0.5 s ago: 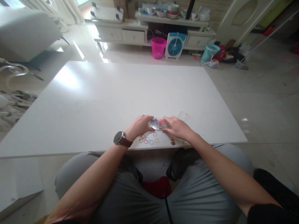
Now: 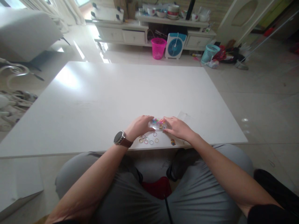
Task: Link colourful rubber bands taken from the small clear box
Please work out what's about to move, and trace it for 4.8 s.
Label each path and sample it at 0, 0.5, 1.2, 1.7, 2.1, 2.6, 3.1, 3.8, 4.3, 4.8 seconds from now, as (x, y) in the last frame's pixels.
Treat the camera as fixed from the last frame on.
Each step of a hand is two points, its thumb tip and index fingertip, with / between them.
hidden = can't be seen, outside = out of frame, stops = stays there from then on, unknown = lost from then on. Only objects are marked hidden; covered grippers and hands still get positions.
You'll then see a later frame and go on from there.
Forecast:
yellow rubber band: hidden hidden hidden (140, 134) (140, 135) (144, 131) (146, 128) hidden hidden hidden
left hand: (154, 130)/(155, 120) (154, 130)/(155, 119) (154, 130)/(154, 119) (138, 133)/(141, 132) (138, 135)/(139, 136) (141, 130)/(143, 132) (143, 125)/(146, 128) (155, 127)/(157, 128) (155, 125)/(158, 125) (148, 125)/(151, 126)

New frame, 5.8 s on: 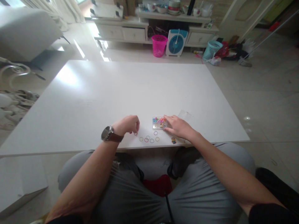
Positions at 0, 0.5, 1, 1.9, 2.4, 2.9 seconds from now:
left hand: (134, 133)/(135, 133) (135, 135)/(134, 134) (140, 140)/(141, 137) (146, 138)/(147, 137) (147, 136)/(147, 136) (154, 122)/(156, 124)

